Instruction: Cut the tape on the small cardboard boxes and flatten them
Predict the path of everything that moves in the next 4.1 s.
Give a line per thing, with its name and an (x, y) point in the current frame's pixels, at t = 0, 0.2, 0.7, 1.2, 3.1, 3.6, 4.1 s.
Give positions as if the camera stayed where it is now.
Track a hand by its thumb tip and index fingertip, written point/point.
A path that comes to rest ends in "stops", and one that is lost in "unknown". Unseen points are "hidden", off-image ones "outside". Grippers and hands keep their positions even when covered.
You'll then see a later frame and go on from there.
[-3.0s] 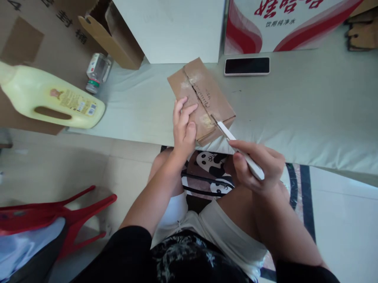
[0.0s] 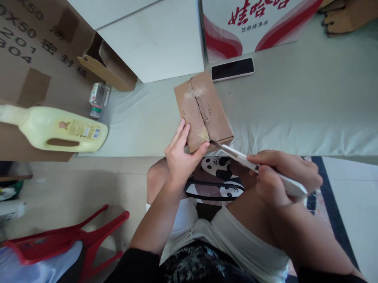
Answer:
small brown cardboard box: (204, 112) (202, 112) (183, 111) (180, 112) (196, 121) (245, 124) outside
white utility knife: (259, 167) (269, 166) (236, 129) (221, 130) stops
left hand: (208, 143)/(191, 123) (194, 141)/(183, 126) (154, 142)/(154, 136) (160, 137)/(164, 130) unknown
right hand: (259, 165)/(246, 165) (269, 157)/(252, 157) (228, 140)/(229, 131) (201, 141)/(200, 124) (261, 123)/(270, 109) (268, 140)/(274, 156) outside/(375, 22)

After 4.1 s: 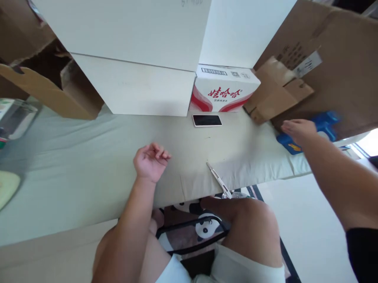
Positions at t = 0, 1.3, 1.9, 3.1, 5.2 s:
white utility knife: (220, 181) (220, 181) hidden hidden (231, 207)
small brown cardboard box: (56, 88) (153, 162) (176, 171) (188, 158) (184, 166)
left hand: (151, 145)/(155, 153) (13, 176)/(33, 161) (148, 149)/(140, 141) (178, 166)/(172, 171) (159, 147)/(154, 139)
right hand: (274, 116)/(280, 125) (157, 170)/(161, 167) (205, 174)/(203, 159) (218, 172)/(212, 163) (207, 197)/(210, 187)

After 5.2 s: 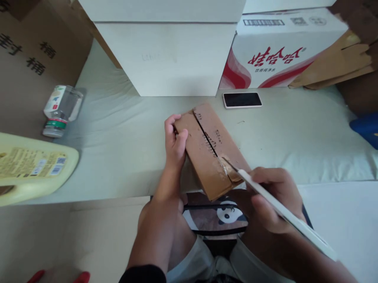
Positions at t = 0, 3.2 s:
small brown cardboard box: (210, 151) (225, 124)
left hand: (186, 128)/(179, 118) (194, 134)/(192, 126)
right hand: (252, 195)/(254, 183) (253, 145)/(244, 149)

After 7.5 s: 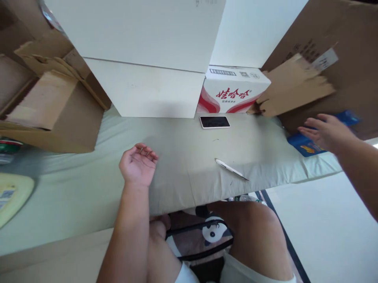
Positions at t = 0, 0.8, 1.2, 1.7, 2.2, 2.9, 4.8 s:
white utility knife: (232, 169) hidden hidden hidden hidden hidden (248, 189)
small brown cardboard box: (53, 112) outside (8, 146) (162, 177) (190, 164) (204, 147) (192, 167)
left hand: (136, 147)/(140, 148) (95, 156)/(95, 167) (37, 194)/(44, 192) (102, 160)/(134, 153) (159, 152)/(164, 147) (179, 167)/(180, 175) (164, 151)/(165, 148)

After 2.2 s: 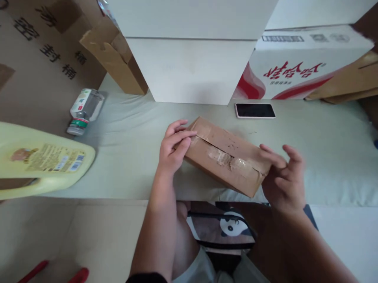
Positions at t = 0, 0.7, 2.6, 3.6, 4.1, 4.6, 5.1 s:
white utility knife: hidden hidden (312, 206) (308, 221) (315, 228) (275, 155) (269, 173)
small brown cardboard box: (224, 156) (245, 137) (225, 159) (227, 160) (226, 160) (219, 156) (199, 155)
left hand: (190, 137)/(194, 133) (208, 156)/(207, 165) (194, 137)/(194, 134) (196, 137)/(196, 134) (197, 134)/(196, 134) (182, 128)/(182, 130) (156, 126)/(160, 129)
right hand: (266, 174)/(278, 150) (263, 169)/(253, 155) (282, 198)/(295, 201) (269, 200)/(277, 209) (285, 215)/(294, 222) (262, 158)/(260, 153) (236, 181)/(222, 166)

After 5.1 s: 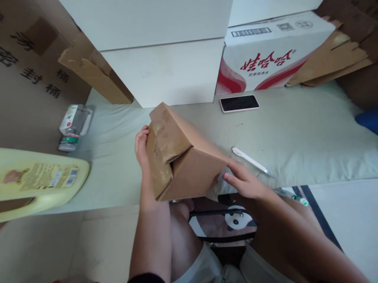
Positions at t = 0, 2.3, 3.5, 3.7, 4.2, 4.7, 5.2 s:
small brown cardboard box: (184, 154) (206, 128) (207, 129) (208, 129) (208, 129) (210, 130) (213, 130)
left hand: (143, 133)/(148, 135) (165, 139)/(178, 129) unknown
right hand: (222, 174)/(210, 161) (233, 155)/(236, 143) (237, 155)/(239, 143) (239, 154)/(241, 142) (238, 154)/(240, 143) (242, 153)/(243, 142) (246, 151)/(247, 140)

